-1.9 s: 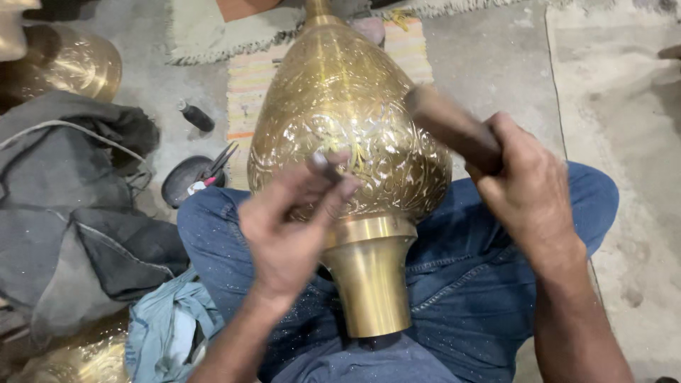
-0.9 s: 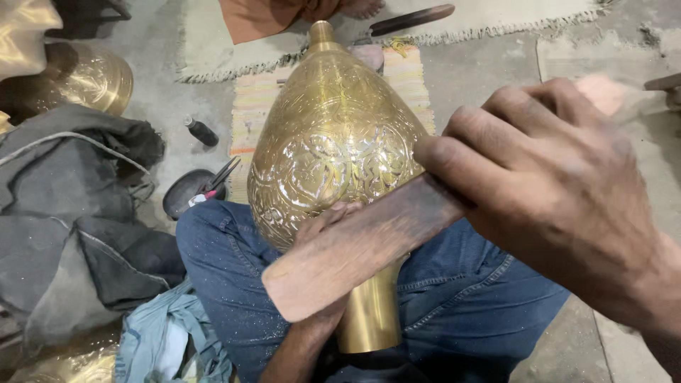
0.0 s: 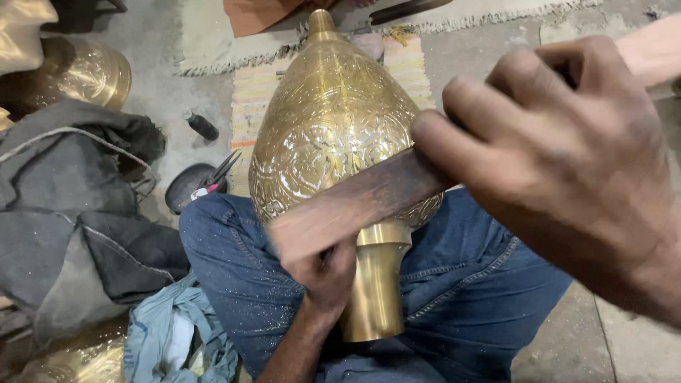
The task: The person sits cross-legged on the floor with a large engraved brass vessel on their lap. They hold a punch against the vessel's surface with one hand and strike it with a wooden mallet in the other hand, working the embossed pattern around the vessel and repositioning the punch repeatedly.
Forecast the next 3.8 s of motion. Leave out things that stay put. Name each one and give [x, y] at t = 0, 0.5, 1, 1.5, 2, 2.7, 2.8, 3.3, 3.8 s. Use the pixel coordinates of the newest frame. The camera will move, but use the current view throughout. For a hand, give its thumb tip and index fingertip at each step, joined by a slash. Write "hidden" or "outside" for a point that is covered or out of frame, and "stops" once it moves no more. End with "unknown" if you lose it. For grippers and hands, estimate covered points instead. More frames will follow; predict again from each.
flat wooden mallet stick: [458, 160] [426, 158] [422, 160] [409, 159] [412, 166] [417, 174] [407, 191] [396, 203] [426, 173]
left hand: [350, 218]/[340, 211] [348, 214]/[338, 210] [354, 215]/[334, 209] [355, 211]/[338, 211] [358, 216]/[340, 216] [353, 232]/[344, 225] [352, 225]/[344, 220] [356, 228]/[345, 221] [351, 235]/[337, 221]
right hand: [431, 139]/[446, 113] [455, 139]/[457, 113] [449, 154]/[446, 116] [415, 145]/[402, 97] [430, 164]/[439, 121] [426, 158]/[424, 121] [406, 164]/[412, 128] [427, 171]/[433, 133] [439, 157]/[444, 128]

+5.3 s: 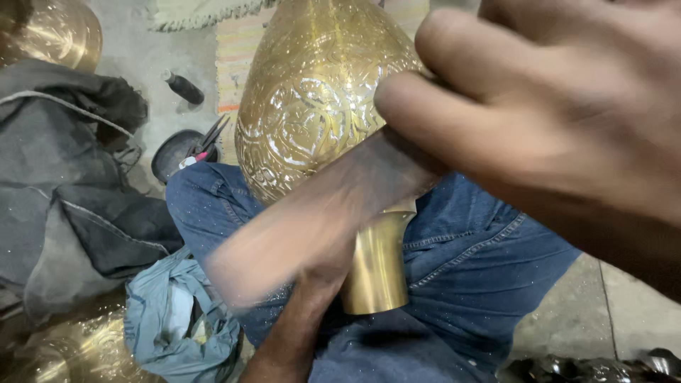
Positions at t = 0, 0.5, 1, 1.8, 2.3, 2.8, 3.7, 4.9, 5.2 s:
flat wooden mallet stick: [404, 165] [409, 158] [415, 168] [407, 168] [410, 164] [414, 143] [488, 93] [451, 135] [460, 130]
left hand: [358, 201]/[346, 192] [351, 202]/[340, 194] [358, 194]/[347, 185] [346, 204]/[335, 196] [349, 202]/[338, 194] [347, 202]/[335, 194] [371, 174]/[354, 148] [354, 188]/[348, 177] [361, 188]/[348, 177]
right hand: [455, 129]/[457, 93] [432, 151]/[420, 95] [443, 150]/[446, 100] [442, 140]/[468, 106] [427, 108]/[436, 76] [455, 87]/[428, 58] [484, 88]/[492, 70] [455, 116]/[465, 106] [471, 111]/[489, 96]

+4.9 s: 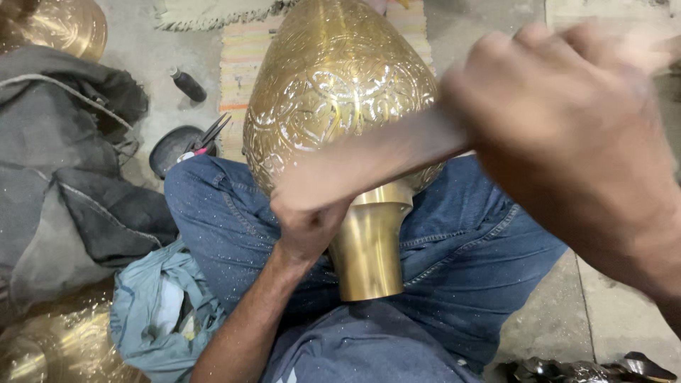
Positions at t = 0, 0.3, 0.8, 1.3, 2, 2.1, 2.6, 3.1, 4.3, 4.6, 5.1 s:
large engraved brass vessel: [345, 114] [345, 114] [345, 114] [345, 114] [345, 114] [345, 114] [345, 114] [345, 114] [334, 125] [356, 125] [358, 132]
flat wooden mallet stick: [452, 128] [459, 125] [470, 127] [478, 125] [492, 119] [496, 122] [508, 124] [530, 131] [448, 77] [510, 22] [478, 12]
small metal punch: hidden hidden hidden hidden hidden hidden hidden [375, 175] [213, 170] [203, 157] [220, 127]
left hand: [354, 184]/[349, 173] [361, 184]/[350, 171] [358, 184]/[349, 173] [360, 183]/[354, 162] [359, 185]/[356, 162] [359, 185]/[355, 163] [360, 187]/[360, 162] [362, 186]/[371, 157] [224, 167]/[209, 151] [212, 157]/[195, 141] [226, 129]/[232, 119]
right hand: [456, 111]/[465, 101] [470, 108]/[487, 94] [480, 103]/[491, 96] [482, 106]/[497, 93] [499, 109]/[505, 87] [512, 102]/[511, 83] [502, 94]/[510, 91] [489, 115]/[508, 91] [414, 162]/[457, 43] [456, 77]/[500, 36] [445, 43]/[455, 33]

